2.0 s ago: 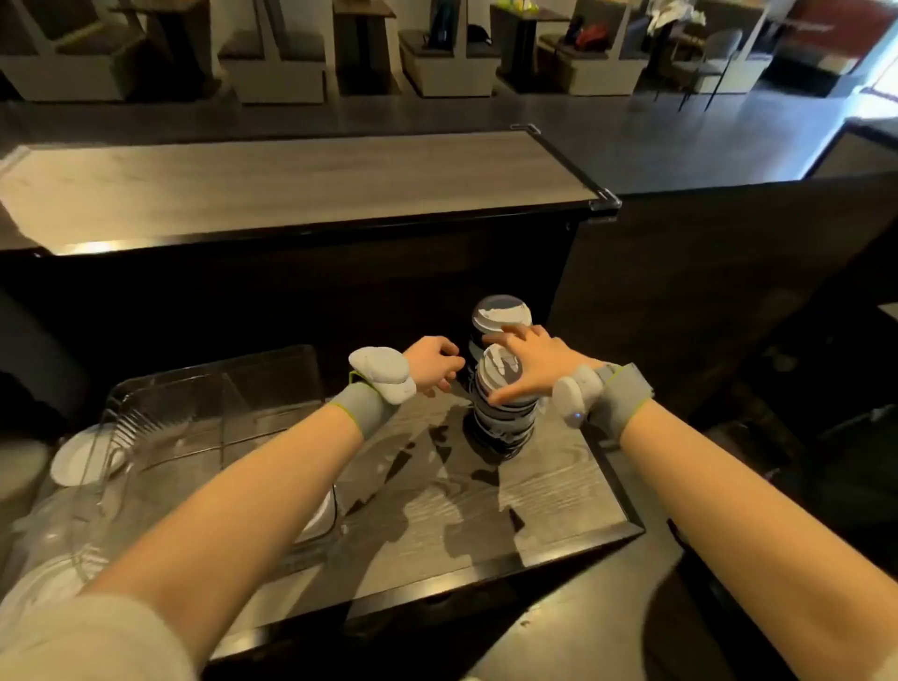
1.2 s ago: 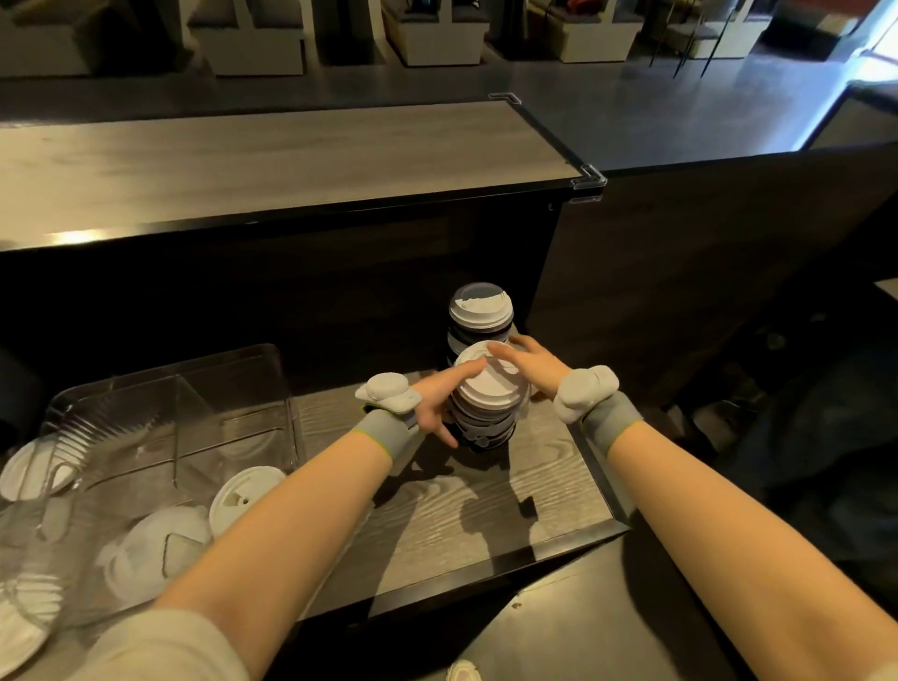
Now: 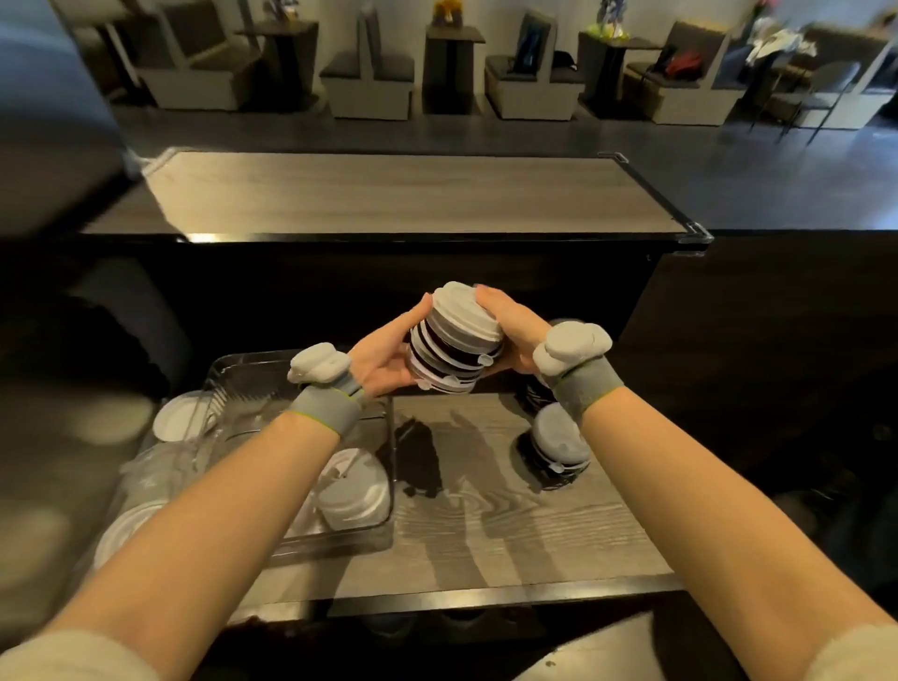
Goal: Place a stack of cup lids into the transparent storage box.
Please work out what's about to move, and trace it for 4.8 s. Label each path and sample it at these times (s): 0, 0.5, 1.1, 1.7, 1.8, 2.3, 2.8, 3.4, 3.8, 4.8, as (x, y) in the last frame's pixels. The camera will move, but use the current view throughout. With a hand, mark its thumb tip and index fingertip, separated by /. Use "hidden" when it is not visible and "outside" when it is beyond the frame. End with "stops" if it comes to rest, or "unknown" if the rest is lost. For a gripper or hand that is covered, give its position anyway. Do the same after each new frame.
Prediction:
stack of mixed cup lids: (455, 338) (329, 353) (258, 370) (233, 351) (222, 345) (255, 336) (264, 365) (226, 374) (173, 350) (194, 379)
white cup lid: hidden hidden (260, 318) (272, 407) (269, 392) (331, 414) (327, 425) stops
translucent cup lid: hidden hidden hidden hidden hidden hidden hidden (252, 330) (239, 459) (260, 499)
left hand: (432, 303)/(452, 325) (310, 333)/(320, 323) (232, 355)/(242, 341) (211, 335)/(224, 335) (197, 329)/(212, 329) (226, 321)/(239, 313) (244, 347)/(254, 331) (204, 356)/(231, 353) (142, 339)/(172, 333) (184, 355)/(194, 341)
right hand: (472, 287)/(461, 297) (330, 298)/(345, 306) (281, 335)/(309, 285) (293, 440)/(302, 379) (287, 419)/(303, 367) (351, 424)/(347, 393) (261, 344)/(272, 311) (233, 357)/(252, 303) (240, 491)/(228, 444) (184, 390)/(206, 322)

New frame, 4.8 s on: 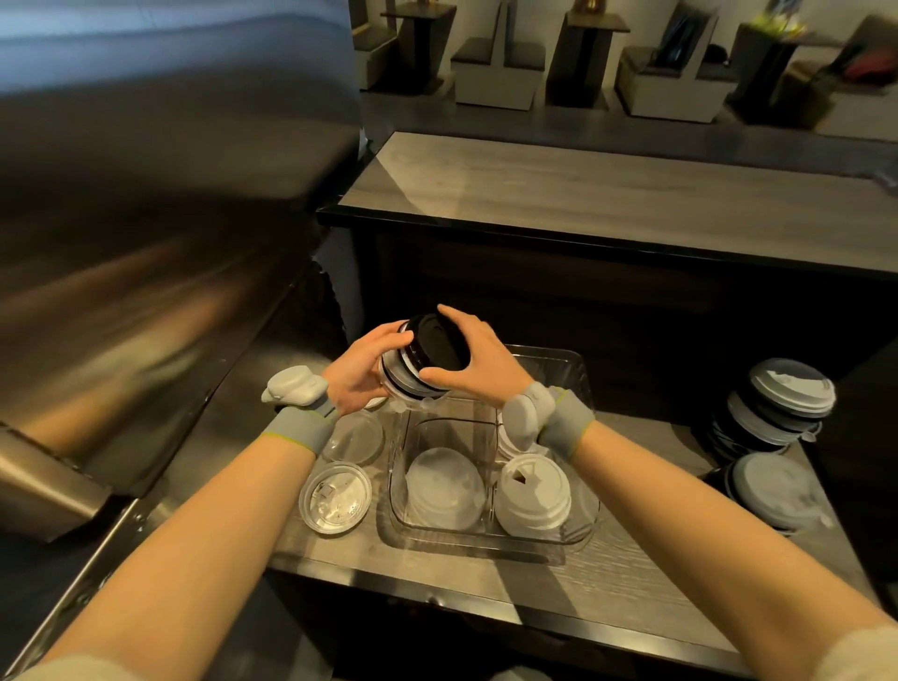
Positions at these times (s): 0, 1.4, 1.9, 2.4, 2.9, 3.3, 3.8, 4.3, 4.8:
stack of mixed cup lids: (420, 361) (404, 337) (425, 346) (451, 340) (457, 357) (455, 366) (388, 352) (404, 364) (424, 369)
black cup lid: (439, 344) (453, 417) (453, 417) (453, 417) (453, 417) (453, 417) hidden hidden hidden
white cup lid: hidden hidden (466, 308) (517, 402) (521, 434) stops
black cup lid: hidden hidden hidden hidden hidden (491, 340) (456, 376) (453, 420) (453, 420)
left hand: (412, 335)/(422, 323) (387, 318)/(396, 309) (414, 322)/(424, 312) (436, 316)/(446, 306) (450, 333)/(457, 321) (454, 339)/(460, 322) (381, 337)/(376, 314) (388, 342)/(399, 326) (397, 329)/(422, 329)
right hand: (419, 372)/(436, 307) (462, 301)/(452, 307) (461, 314)/(463, 288) (516, 412)/(514, 380) (507, 336)/(506, 329) (480, 362)/(485, 310) (444, 398)/(452, 347) (448, 354)/(441, 328) (427, 362)/(442, 318)

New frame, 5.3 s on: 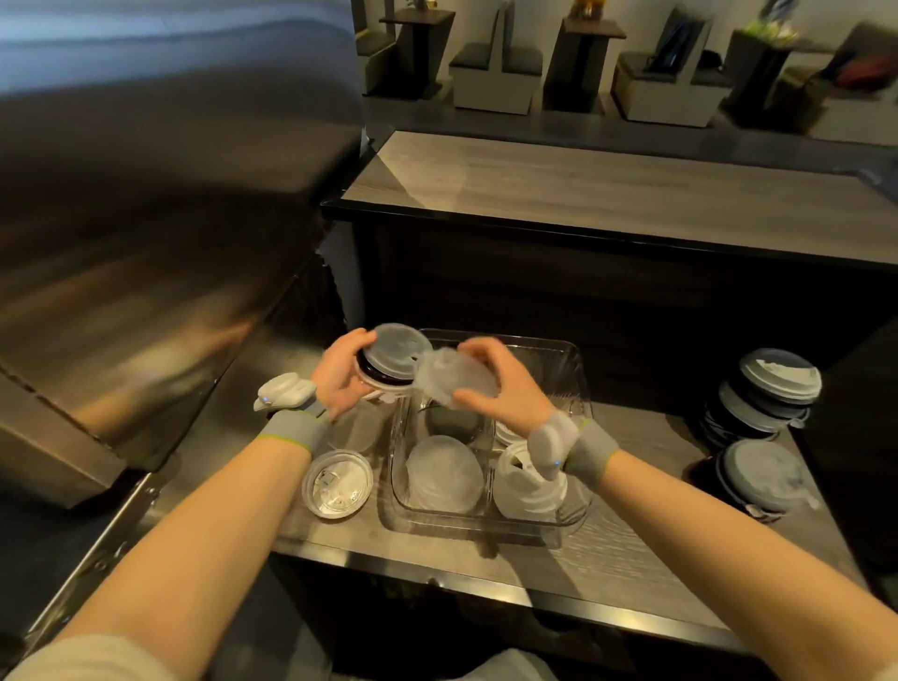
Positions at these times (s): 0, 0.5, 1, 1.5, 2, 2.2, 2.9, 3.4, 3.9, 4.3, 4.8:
stack of mixed cup lids: (393, 358) (405, 370) (415, 379) (386, 361) (415, 362) (414, 351) (389, 334) (412, 339) (445, 351) (460, 356) hidden
translucent cup lid: (455, 378) (438, 470) (445, 473) hidden hidden hidden hidden hidden hidden hidden hidden
translucent cup lid: hidden hidden (444, 358) (438, 463) (443, 472) stops
black cup lid: hidden hidden hidden hidden (423, 356) (426, 344) (442, 386) (456, 406) stops
white sip lid: hidden hidden hidden hidden hidden hidden hidden hidden (495, 364) (526, 466) (533, 473)
left hand: (381, 335)/(391, 334) (389, 340)/(397, 332) (403, 345)/(412, 328) (371, 330)/(383, 330) (405, 325)/(422, 330) (400, 310)/(422, 318) (359, 318)/(361, 308) (396, 325)/(393, 309) (430, 329)/(429, 313) (445, 340)/(441, 324) (481, 343)/(480, 320)
right hand: (453, 390)/(460, 347) (440, 484)/(438, 445) (421, 371)/(448, 325) (436, 495)/(414, 424) (411, 386)/(426, 327) (408, 369)/(431, 315) (448, 411)/(447, 356) (441, 329)/(444, 305) (478, 370)/(493, 330) (519, 489)/(524, 429) (519, 381)/(534, 350)

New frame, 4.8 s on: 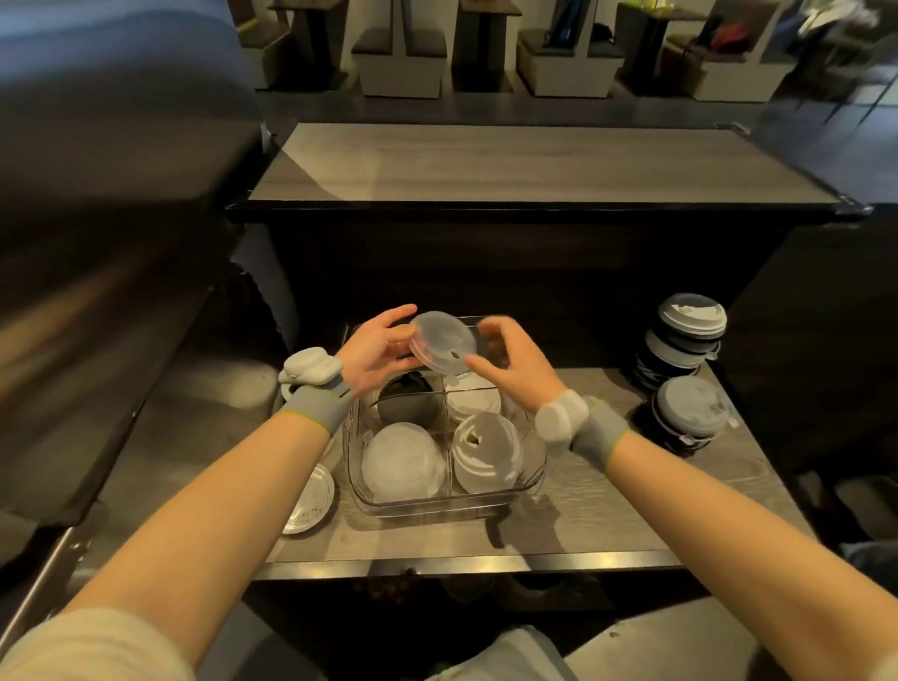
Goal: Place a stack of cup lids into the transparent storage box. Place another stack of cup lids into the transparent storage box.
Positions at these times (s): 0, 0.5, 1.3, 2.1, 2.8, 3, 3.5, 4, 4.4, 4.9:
stack of mostly dark cup lids: (686, 414) (686, 414) (686, 414) (695, 414) (649, 360) (621, 333) (471, 316) (406, 332) (357, 323) (357, 335)
translucent cup lid: (443, 341) (421, 379) (405, 452) (405, 452) (405, 452) (405, 452) (405, 452) (405, 452) (405, 452) hidden
translucent cup lid: hidden hidden hidden hidden hidden hidden hidden (410, 309) (411, 349) (399, 456)
left hand: (418, 329)/(415, 306) (390, 309)/(395, 309) (452, 304)/(461, 305) (676, 384)/(645, 404) (642, 333)/(640, 356) (596, 297)/(613, 324) (433, 297)/(464, 311) (368, 306)/(413, 316) (322, 305)/(362, 309) (315, 317)/(355, 322)
right hand: (460, 360)/(471, 327) (423, 405)/(417, 349) (524, 370)/(531, 373) (704, 376)/(689, 395) (650, 334)/(626, 355) (620, 305)/(605, 330) (480, 277)/(463, 297) (402, 331)/(401, 273) (410, 380)/(398, 324) (409, 486)/(381, 436)

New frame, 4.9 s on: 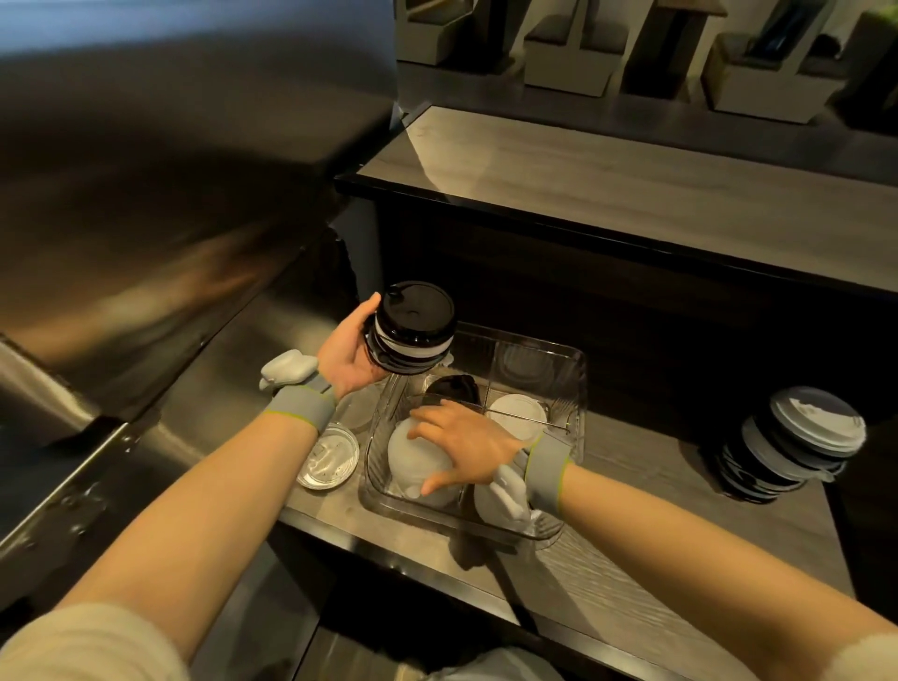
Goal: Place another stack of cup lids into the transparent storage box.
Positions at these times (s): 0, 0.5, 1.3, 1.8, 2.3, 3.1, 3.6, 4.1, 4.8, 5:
stack of mostly dark cup lids: (411, 327) (402, 347) (411, 324) (404, 317) (373, 304) (376, 304) (394, 332) (427, 350) (450, 343) (442, 344)
black cup lid: hidden (412, 328) (429, 287) (431, 283) (441, 374) (448, 392) stops
white sip lid: hidden hidden hidden hidden hidden (392, 297) (413, 321) (463, 329) (506, 472) (509, 475)
left hand: (381, 297)/(414, 314) (380, 313)/(412, 330) (389, 298)/(411, 304) (394, 316)/(394, 287) (361, 303)/(367, 284) (369, 300)/(378, 278) (388, 311)/(400, 299) (423, 327)/(435, 306) (444, 316)/(451, 304) (439, 321)/(448, 305)
right hand: (419, 489)/(411, 429) (397, 355)/(420, 291) (408, 298)/(423, 277) (420, 266)/(432, 266) (440, 391)/(442, 353) (374, 300)/(393, 261) (403, 323)/(405, 291) (460, 333)/(458, 301) (498, 499)/(492, 444) (488, 442)/(506, 430)

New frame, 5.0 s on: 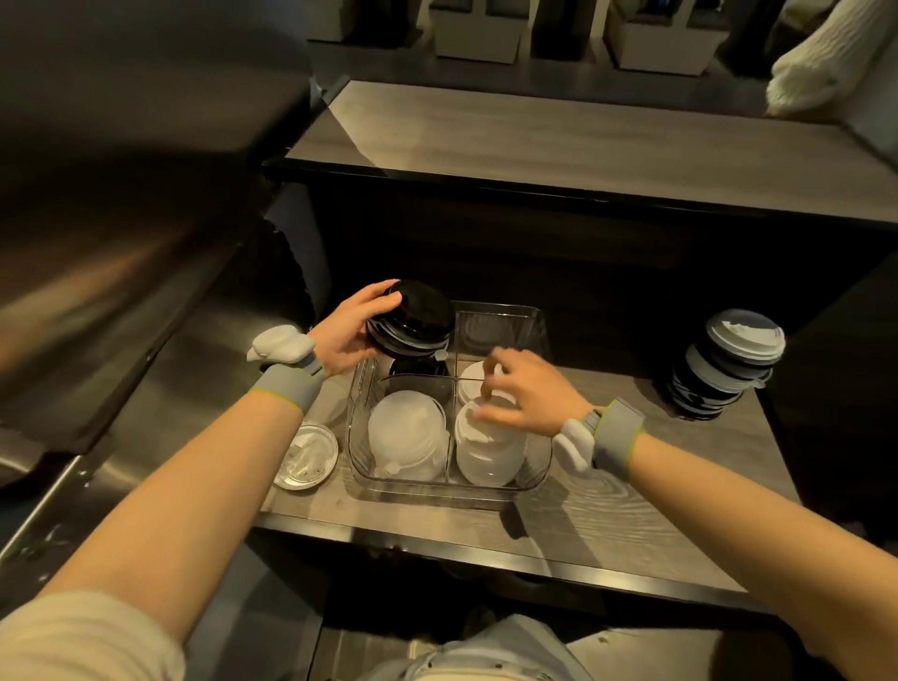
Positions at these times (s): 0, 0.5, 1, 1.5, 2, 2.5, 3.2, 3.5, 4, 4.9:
stack of mostly dark cup lids: (411, 320) (408, 321) (382, 301) (354, 291) (366, 301) (339, 315) (374, 308) (420, 305) (340, 284) (388, 297)
black cup lid: hidden (420, 301) (426, 270) (413, 357) (419, 360) (419, 360) (419, 360) (419, 360) hidden hidden
translucent cup lid: hidden hidden hidden hidden (370, 294) (391, 331) (407, 425) stops
black cup lid: hidden hidden hidden hidden hidden hidden hidden (428, 298) (421, 338) (415, 353)
left hand: (402, 300)/(408, 283) (395, 297)/(408, 277) (367, 296)/(369, 263) (344, 285)/(337, 256) (359, 290)/(356, 263) (330, 293)/(343, 286) (358, 291)/(357, 269) (407, 283)/(413, 266) (319, 265)/(318, 258) (360, 277)/(379, 276)
right hand: (469, 409)/(483, 395) (405, 315)/(417, 267) (426, 268)/(426, 248) (420, 380)/(404, 347) (374, 302)/(375, 265) (389, 353)/(384, 312) (410, 396)/(426, 381) (420, 326)/(429, 266) (418, 358)/(421, 328) (384, 305)/(397, 260)

